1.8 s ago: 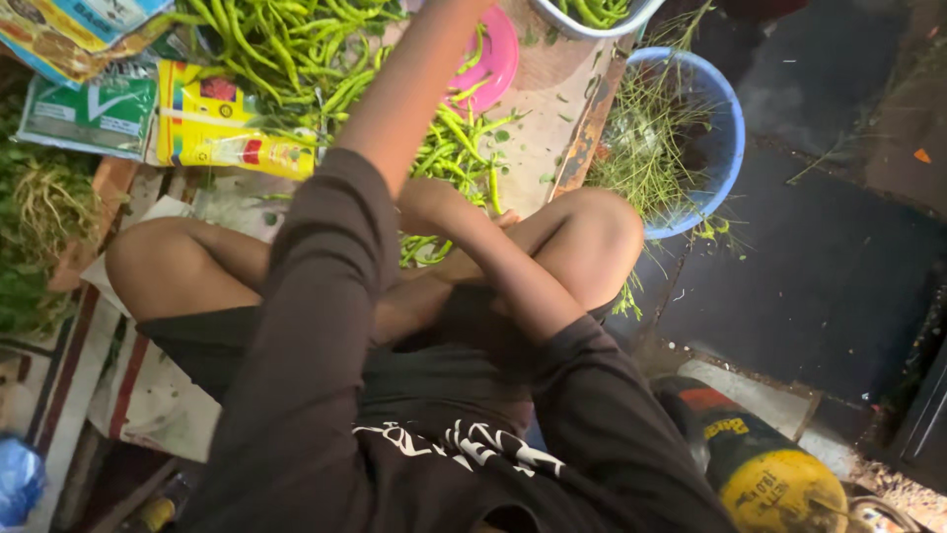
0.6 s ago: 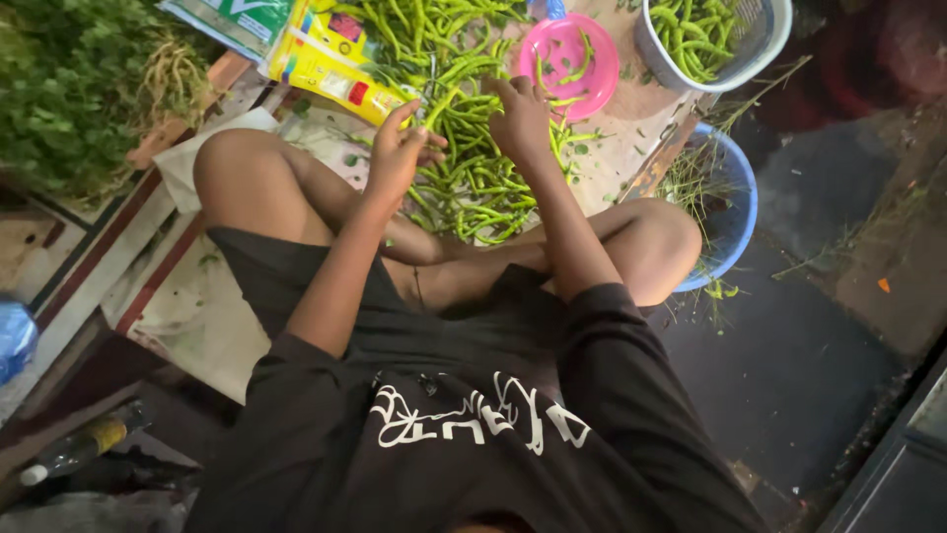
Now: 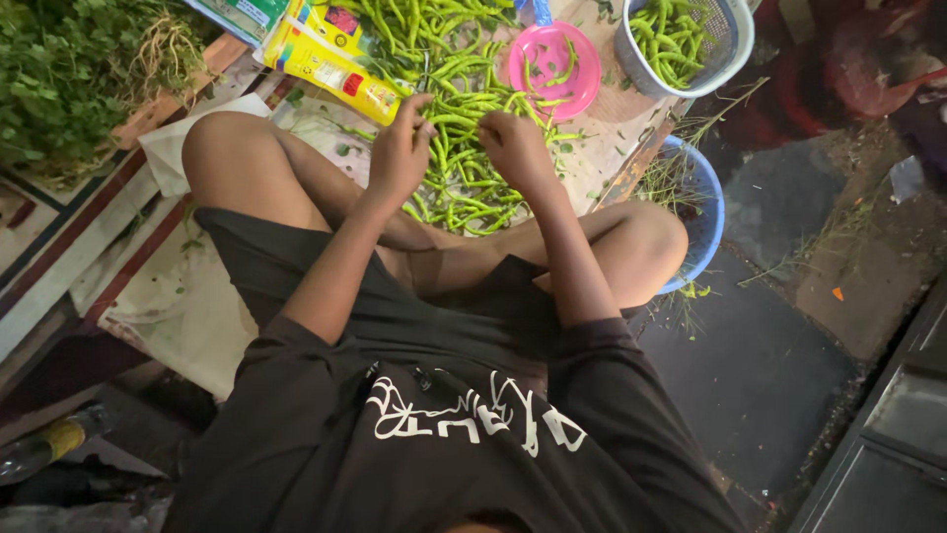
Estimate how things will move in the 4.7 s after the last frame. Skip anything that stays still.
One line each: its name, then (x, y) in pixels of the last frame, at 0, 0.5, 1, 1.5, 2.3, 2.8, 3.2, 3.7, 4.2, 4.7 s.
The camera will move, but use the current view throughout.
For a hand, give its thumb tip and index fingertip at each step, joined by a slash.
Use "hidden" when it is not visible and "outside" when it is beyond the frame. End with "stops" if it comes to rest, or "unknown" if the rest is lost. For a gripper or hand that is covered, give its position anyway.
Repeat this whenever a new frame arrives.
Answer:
bunch of green chilies: (428, 127) (450, 160) (435, 174) (412, 140) (463, 180) (451, 150) (442, 139) (434, 116) (436, 146) (455, 170)
left hand: (432, 128)/(433, 99) (458, 155)/(456, 166) (434, 124)/(437, 142) (425, 123)/(412, 138) (479, 187)/(475, 186) (464, 123)/(470, 136) (448, 117)/(466, 116) (452, 122)/(450, 113) (457, 140)/(454, 130) (476, 179)/(462, 176)
right hand: (479, 131)/(483, 126) (467, 154)/(466, 152) (485, 108)/(493, 100) (484, 97)/(483, 91) (482, 179)/(482, 175) (479, 114)/(485, 125) (513, 99)/(513, 86) (527, 107)/(529, 98) (485, 152)/(489, 141) (485, 170)/(483, 160)

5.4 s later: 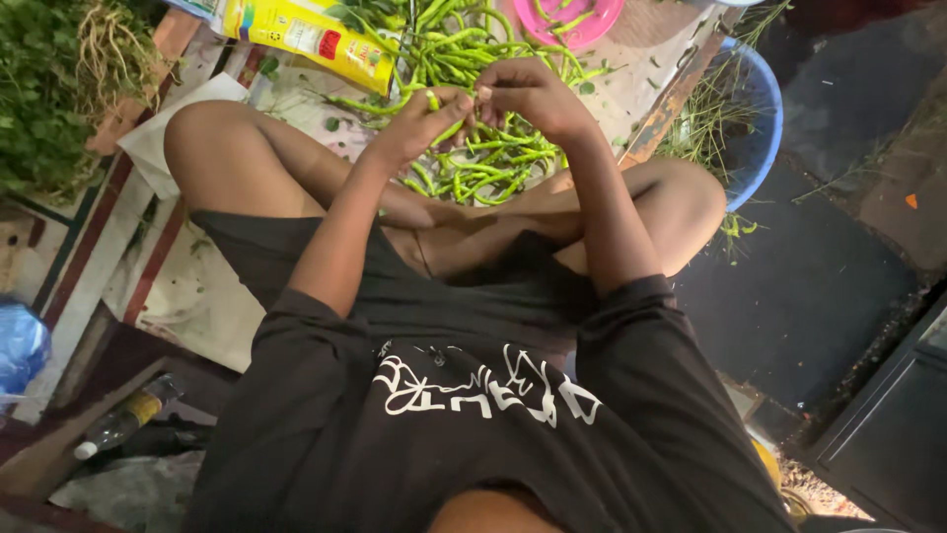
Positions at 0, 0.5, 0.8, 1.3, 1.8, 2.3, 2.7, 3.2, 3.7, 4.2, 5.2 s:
bunch of green chilies: (444, 118) (439, 95) (451, 99) (448, 100) (450, 100) (445, 94) (450, 93) (431, 80) outside hidden hidden
left hand: (469, 101)/(474, 123) (464, 89)/(465, 94) (471, 100)/(458, 89) (469, 107)/(467, 114) (466, 103)/(454, 93) (459, 102)/(442, 84) (450, 108)/(441, 86) (442, 103)/(431, 74) outside outside outside/(529, 442)
right hand: (483, 94)/(480, 103) (494, 73)/(487, 69) (473, 91)/(476, 97) (483, 101)/(479, 105) (500, 79)/(485, 52) (462, 98)/(463, 95) (461, 79)/(467, 90) (474, 80)/(477, 82) (498, 35)/(502, 26) (494, 71)/(500, 73) (527, 55)/(527, 39)

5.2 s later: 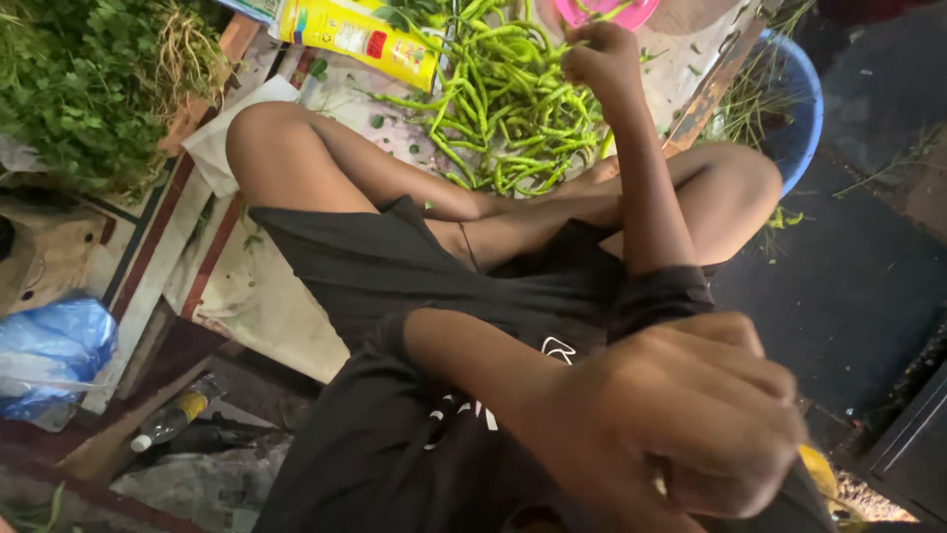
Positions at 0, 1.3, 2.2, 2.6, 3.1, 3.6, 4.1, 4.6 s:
bunch of green chilies: hidden (496, 147) (502, 134) (505, 136) (508, 132) (485, 124) (459, 110) (454, 94)
left hand: outside/(659, 477) (493, 149)/(486, 164) (498, 118)/(501, 135) (501, 121)/(498, 144) (512, 128)/(507, 147) (493, 109)/(489, 113) (475, 99)/(471, 110) (470, 82)/(472, 89)
right hand: (570, 55)/(569, 38) (510, 160)/(512, 157) (514, 127)/(515, 117) (514, 127)/(514, 114) (521, 119)/(514, 119) (773, 65)/(729, 77) (554, 68)/(569, 72) (487, 139)/(492, 155)

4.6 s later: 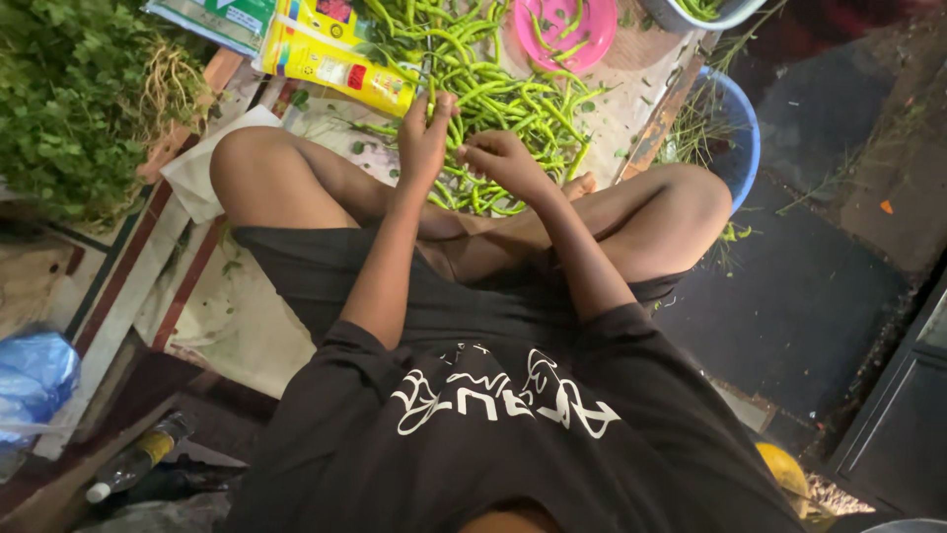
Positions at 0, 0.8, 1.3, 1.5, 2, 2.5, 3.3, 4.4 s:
bunch of green chilies: (434, 107) (435, 113) (449, 133) (429, 123) (405, 109) (446, 116) (459, 116) (446, 107)
left hand: (448, 96)/(451, 103) (414, 83)/(428, 80) (454, 113)/(463, 125) (426, 103)/(435, 121) (419, 104)/(406, 114) (433, 94)/(446, 112) (467, 121)/(469, 109) (455, 110)/(458, 115)
right hand: (463, 150)/(468, 166) (474, 124)/(477, 138) (482, 111)/(480, 93) (473, 112)/(473, 83) (466, 175)/(476, 167) (453, 144)/(464, 140) (472, 125)/(482, 113) (466, 104)/(479, 111)

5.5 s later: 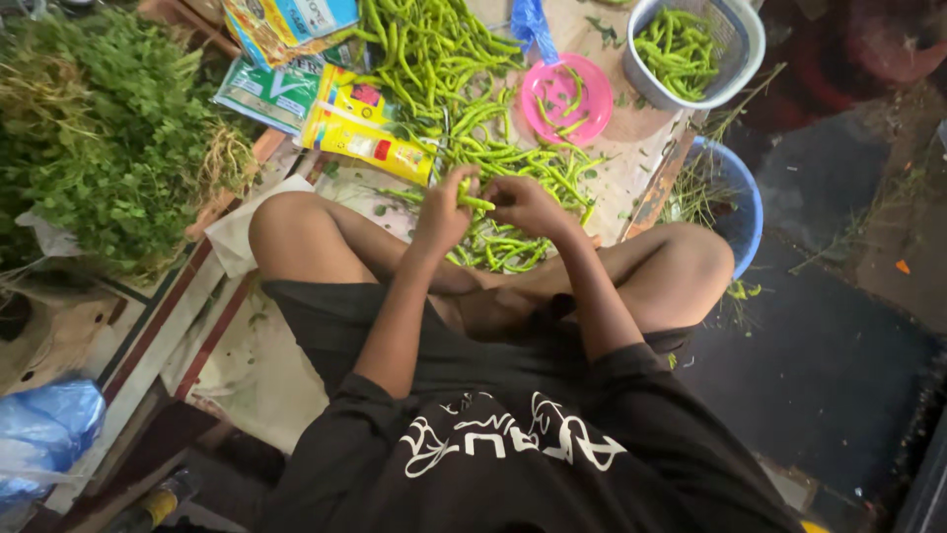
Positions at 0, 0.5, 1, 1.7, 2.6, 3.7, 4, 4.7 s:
bunch of green chilies: (472, 198) (485, 223) (485, 223) (423, 172) (481, 194) (443, 168) (430, 162) (446, 180)
left hand: (475, 186)/(472, 173) (492, 233)/(492, 232) (478, 230)/(478, 227) (438, 160)/(432, 168) (499, 197)/(500, 205) (459, 156)/(461, 165) (451, 153)/(448, 160) (471, 178)/(472, 165)
right hand: (492, 213)/(487, 203) (502, 209)/(496, 199) (497, 214)/(501, 211) (486, 184)/(490, 166) (511, 196)/(516, 194) (517, 165)/(506, 134) (516, 156)/(516, 146) (496, 221)/(484, 197)

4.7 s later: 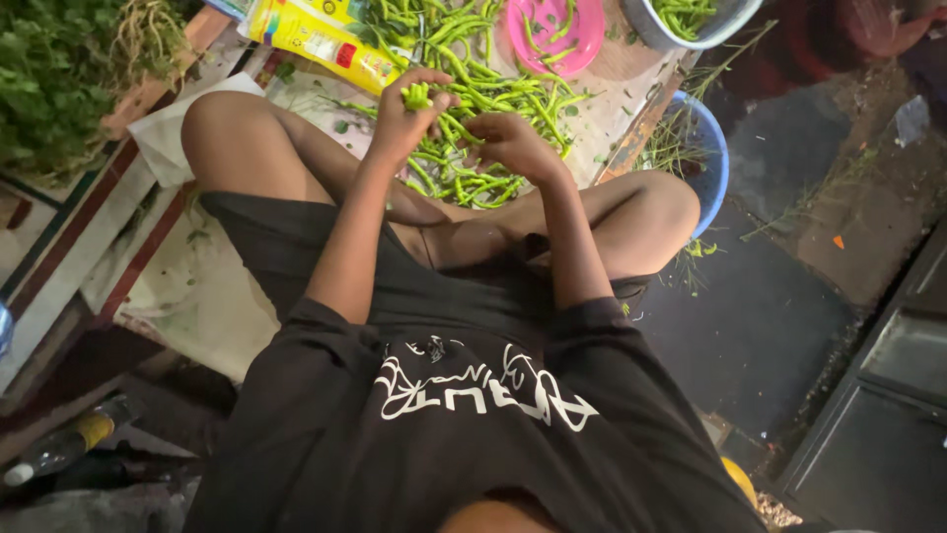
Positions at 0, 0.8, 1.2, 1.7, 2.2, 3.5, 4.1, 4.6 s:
bunch of green chilies: (419, 99) (455, 138) (429, 84) (411, 72) (374, 71) (411, 89) (363, 70) (429, 97)
left hand: (448, 100)/(450, 83) (463, 150)/(463, 133) (451, 85)/(456, 91) (435, 71)/(434, 75) (392, 59)/(391, 61) (435, 85)/(436, 92) (391, 70)/(382, 66) (451, 109)/(460, 102)
right hand: (474, 153)/(462, 124) (474, 134)/(479, 136) (460, 82)/(463, 76) (436, 47)/outside (430, 63)/(416, 34) (442, 83)/(460, 93) (430, 76)/(436, 71) (463, 98)/(467, 90)

